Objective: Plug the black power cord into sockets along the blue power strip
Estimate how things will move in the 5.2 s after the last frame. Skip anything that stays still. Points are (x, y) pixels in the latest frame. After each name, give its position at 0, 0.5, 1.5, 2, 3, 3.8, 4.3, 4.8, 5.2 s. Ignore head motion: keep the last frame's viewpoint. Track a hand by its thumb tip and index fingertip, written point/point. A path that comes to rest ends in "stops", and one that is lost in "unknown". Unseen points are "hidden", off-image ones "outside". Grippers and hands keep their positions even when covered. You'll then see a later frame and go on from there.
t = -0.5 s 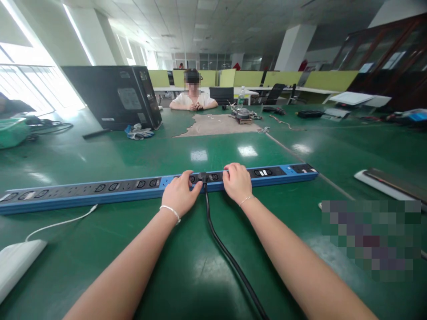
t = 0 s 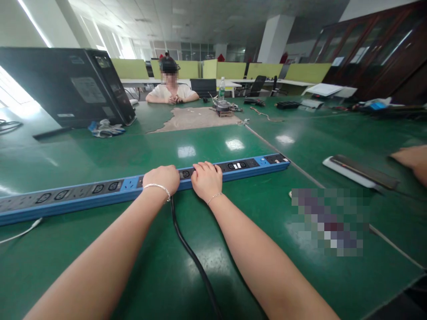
black power cord with plug: (185, 244) (183, 244) (184, 242) (181, 242) (101, 258) (115, 260) (115, 258) (126, 262) (125, 264)
left hand: (177, 172)/(175, 178) (177, 172)/(174, 177) (177, 172)/(173, 175) (176, 172)/(173, 175) (107, 175)/(103, 177) (126, 177)/(122, 179) (132, 178)/(125, 179) stops

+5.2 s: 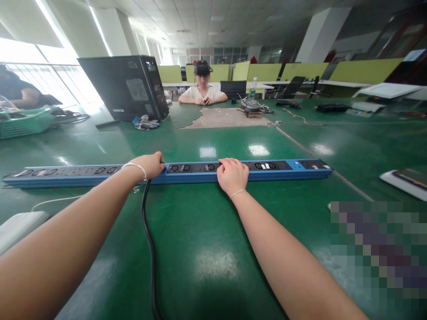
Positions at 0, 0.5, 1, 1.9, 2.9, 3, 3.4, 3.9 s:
black power cord with plug: (149, 238) (150, 240) (151, 243) (153, 243) (156, 243) (155, 242) (157, 238) (114, 244)
left hand: (165, 165)/(159, 163) (165, 165)/(160, 164) (165, 165)/(159, 164) (165, 164)/(160, 163) (163, 164)/(159, 166) (163, 164)/(159, 166) (160, 159)/(155, 162) (109, 152)/(107, 153)

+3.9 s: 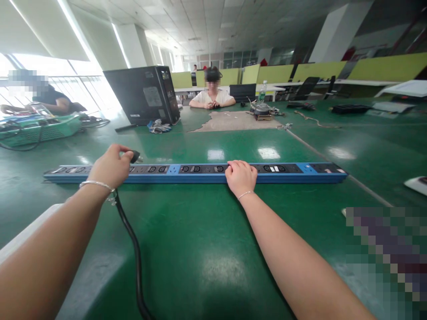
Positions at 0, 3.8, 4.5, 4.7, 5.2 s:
black power cord with plug: (132, 236) (123, 239) (121, 239) (125, 239) (126, 238)
left hand: (130, 153)/(128, 154) (143, 166)/(133, 167) stops

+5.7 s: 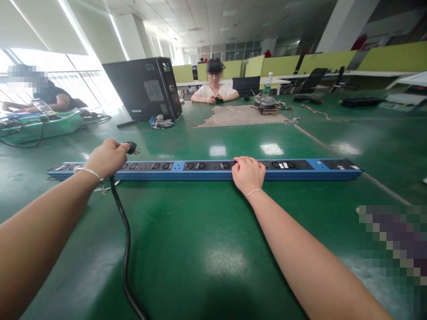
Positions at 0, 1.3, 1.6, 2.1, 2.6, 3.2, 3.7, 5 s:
black power cord with plug: (127, 227) (160, 234) (161, 236) (161, 236) (160, 235) (164, 237) (158, 235) (165, 230)
left hand: (129, 148)/(125, 159) (179, 162)/(172, 171) (179, 164)/(170, 163) (179, 164)/(174, 162) (180, 163)/(174, 162) (180, 162)/(174, 163) (180, 162)/(175, 162) (169, 161)/(173, 161)

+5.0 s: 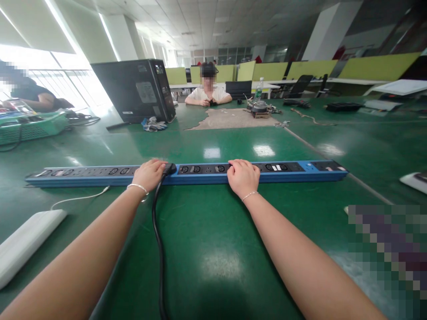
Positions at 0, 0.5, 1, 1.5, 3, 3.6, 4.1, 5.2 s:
black power cord with plug: (159, 239) (159, 239) (163, 232) (166, 231) (222, 227) (218, 228) (219, 230) (214, 230)
right hand: (233, 167)/(228, 164) (194, 180)/(189, 166) (165, 175)/(164, 164) (169, 174)/(165, 162) (207, 158)/(206, 160) (206, 158)/(207, 157) (208, 161)/(207, 159) (205, 166)/(205, 160)

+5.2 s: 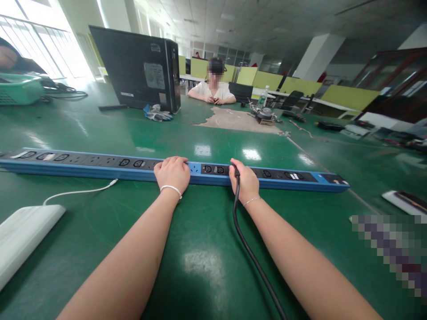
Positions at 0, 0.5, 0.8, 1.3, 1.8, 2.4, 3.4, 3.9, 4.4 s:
black power cord with plug: (242, 236) (244, 244) (244, 246) (246, 250) (252, 250) (251, 246) (257, 249) (288, 253) (307, 257)
left hand: (184, 164)/(189, 163) (183, 164)/(189, 163) (183, 164)/(188, 163) (195, 166)/(197, 164) stops
right hand: (232, 169)/(230, 162) (231, 169)/(229, 162) (231, 171)/(230, 161) (235, 169)/(236, 166) (238, 180)/(237, 164) (234, 174)/(235, 167) (243, 165)/(244, 156) (255, 164)/(256, 161) (271, 163)/(272, 163)

